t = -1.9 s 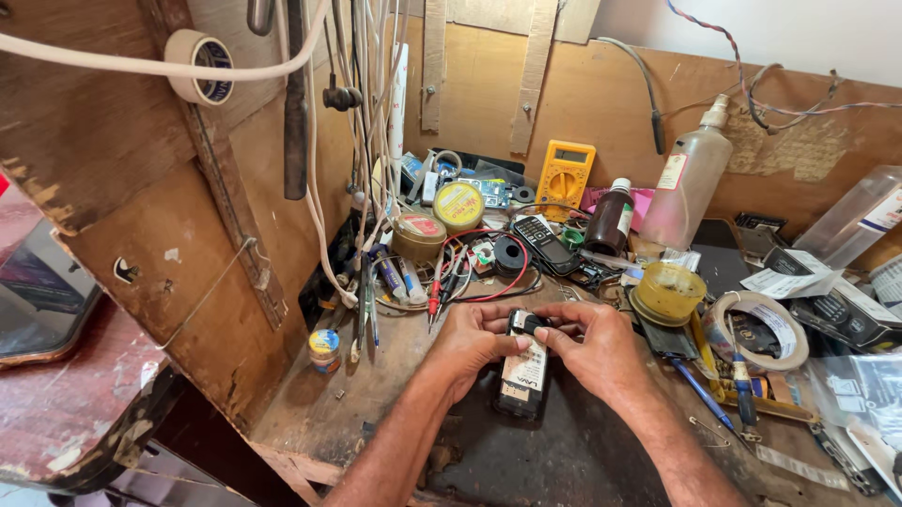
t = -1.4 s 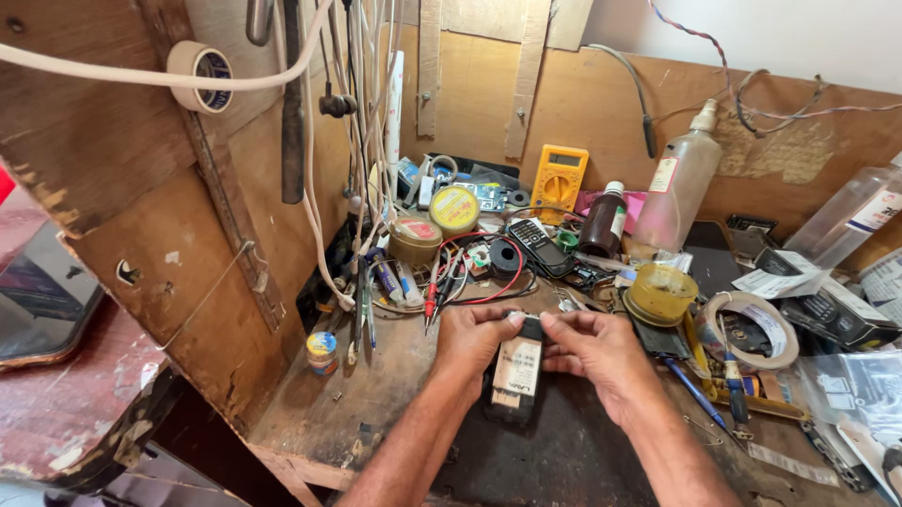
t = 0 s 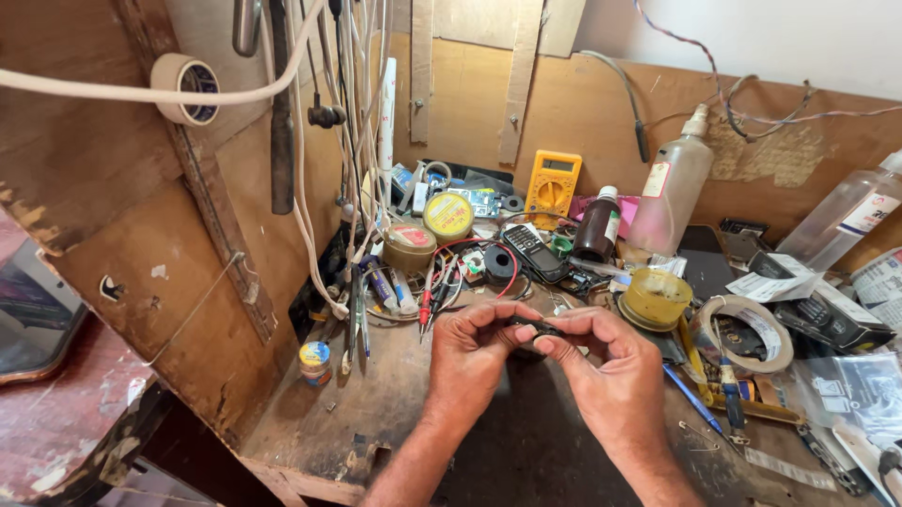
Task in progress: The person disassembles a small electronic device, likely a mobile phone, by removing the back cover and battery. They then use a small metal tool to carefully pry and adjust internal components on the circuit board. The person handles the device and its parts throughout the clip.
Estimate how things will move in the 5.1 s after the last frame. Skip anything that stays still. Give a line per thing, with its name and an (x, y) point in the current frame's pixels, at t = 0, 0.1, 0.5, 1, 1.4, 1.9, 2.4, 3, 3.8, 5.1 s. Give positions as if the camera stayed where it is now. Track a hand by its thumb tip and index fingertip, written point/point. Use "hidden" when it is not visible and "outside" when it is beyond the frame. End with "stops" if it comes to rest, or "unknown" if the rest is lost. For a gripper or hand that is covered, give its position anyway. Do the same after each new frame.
black keypad mobile phone: (530, 334) (529, 336) (529, 334) (542, 332) (528, 329) (487, 345) (516, 353) (524, 357) (509, 323) (485, 327)
left hand: (530, 332)/(535, 317) (530, 333)/(534, 319) (516, 332)/(522, 317) (479, 316)/(512, 324) (491, 337)/(503, 328) (479, 364)/(468, 346) (490, 364)/(511, 334) (518, 389)/(545, 332) (485, 333)/(472, 334) (494, 329)/(495, 312)
right hand: (541, 341)/(550, 328) (546, 338)/(556, 329) (534, 346)/(545, 324) (541, 373)/(538, 355) (541, 369)/(538, 347) (649, 337)/(654, 323) (570, 357)/(569, 342) (573, 359)/(573, 349) (541, 355)/(554, 333) (516, 362)/(514, 344)

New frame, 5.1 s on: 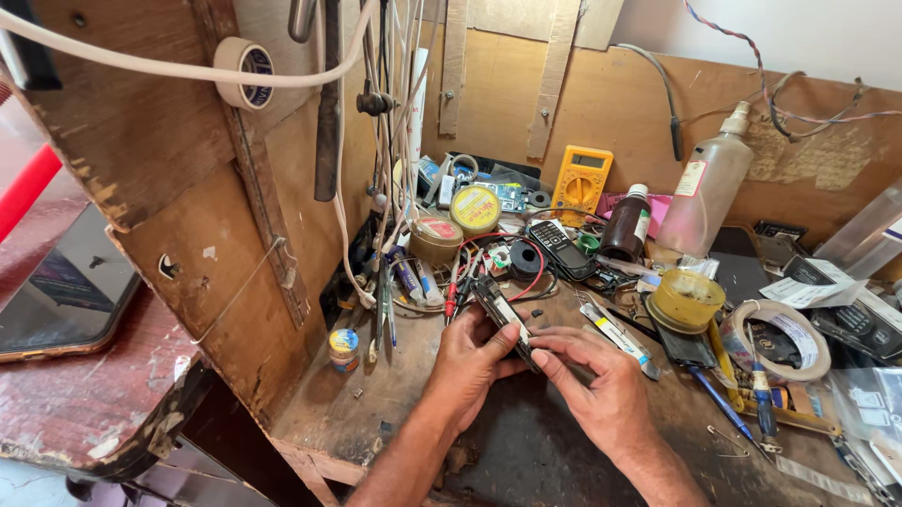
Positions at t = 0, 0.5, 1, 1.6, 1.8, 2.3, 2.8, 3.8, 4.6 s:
black keypad mobile phone: (507, 323) (507, 316) (504, 322) (503, 322) (503, 324) (505, 329) (535, 344) (553, 325) (558, 341)
small black phone cover piece: hidden hidden (563, 345) (556, 360) (555, 365) (551, 378) (546, 392) stops
left hand: (516, 325)/(517, 307) (521, 329)/(518, 307) (507, 319)/(510, 313) (506, 317)/(508, 311) (508, 325)/(508, 309) (515, 336)/(507, 306) (536, 352)/(532, 321) (545, 339)/(543, 309) (538, 306)/(541, 279)
right hand: (538, 359)/(536, 340) (528, 353)/(534, 350) (574, 334)/(572, 333) (558, 357)/(573, 344) (541, 358)/(550, 349) (545, 335)/(545, 335) (554, 327)/(551, 326) (576, 324)/(571, 320) (576, 331)/(566, 342)

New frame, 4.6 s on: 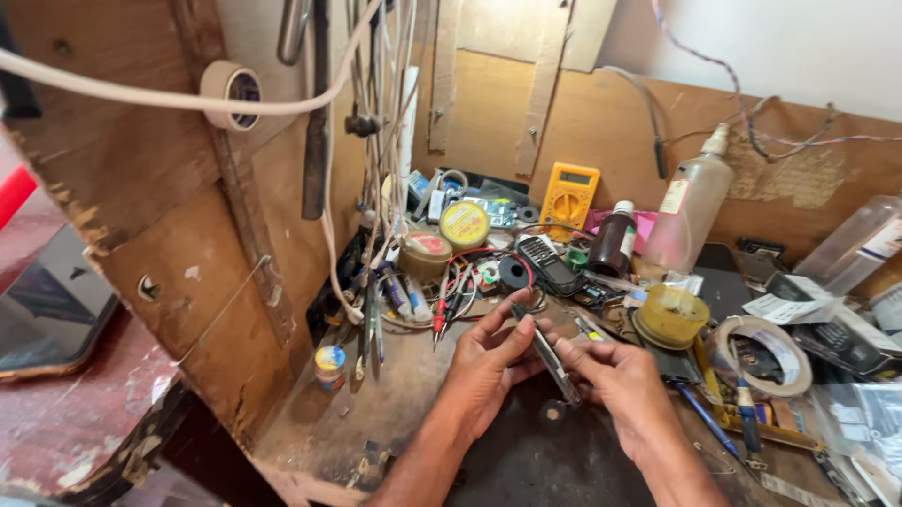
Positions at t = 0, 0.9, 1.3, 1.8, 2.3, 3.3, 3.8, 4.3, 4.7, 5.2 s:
black keypad mobile phone: (547, 356) (539, 350) (542, 358) (539, 358) (534, 355) (524, 334) (538, 335) (541, 371) stops
left hand: (526, 322)/(529, 294) (495, 312)/(514, 298) (504, 321)/(514, 321) (489, 317)/(503, 317) (516, 327)/(516, 308) (501, 328)/(484, 290) (532, 350)/(523, 317) stops
right hand: (565, 346)/(555, 357) (539, 361)/(550, 349) (541, 363)/(549, 346) (540, 370)/(557, 347) (539, 360)/(549, 346) (575, 367)/(572, 343) (592, 339)/(583, 319) (578, 320)/(571, 307) (564, 333)/(567, 319) (558, 346)/(566, 344)

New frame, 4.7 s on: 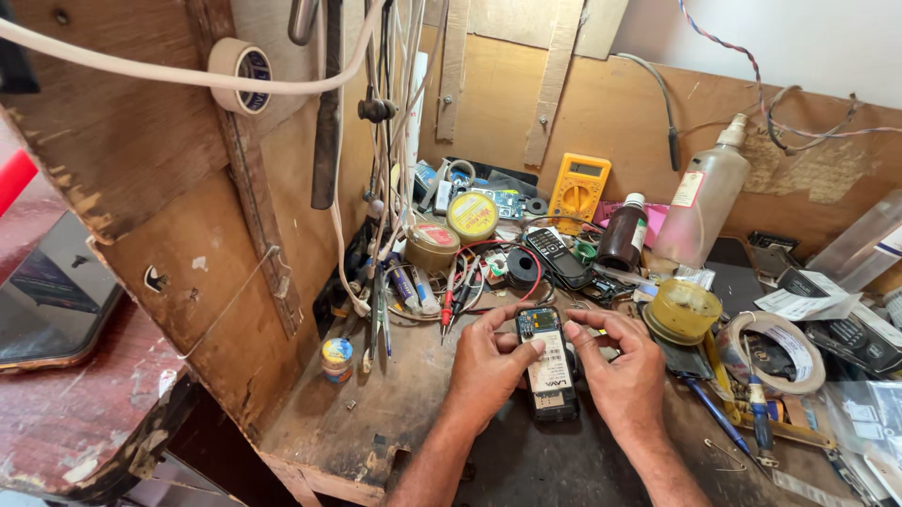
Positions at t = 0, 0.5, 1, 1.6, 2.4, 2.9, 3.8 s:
black keypad mobile phone: (547, 362) (545, 362) (541, 365) (543, 365) (541, 370) (533, 371) (532, 374)
left hand: (541, 346)/(532, 306) (538, 346)/(530, 305) (532, 346)/(517, 317) (535, 348)/(526, 309) (533, 351)/(526, 313) (536, 338)/(518, 315) (536, 335)/(518, 315)
right hand: (572, 327)/(574, 312) (566, 339)/(573, 338) (562, 339)/(570, 338) (565, 323)/(568, 336) (559, 337)/(563, 346) (551, 337)/(554, 346) (556, 360)/(552, 343)

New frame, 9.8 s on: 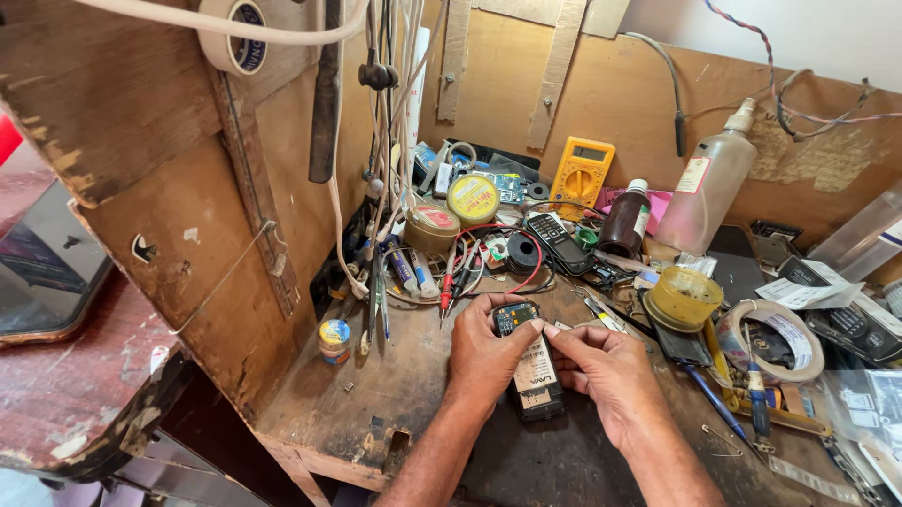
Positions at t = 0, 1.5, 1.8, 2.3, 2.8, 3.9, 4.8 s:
right hand: (556, 330)/(556, 341) (558, 354)/(561, 335) (549, 362)/(574, 320) (545, 364)/(558, 325) (539, 370)/(549, 330) (557, 331)/(558, 341) (551, 331)/(556, 344)

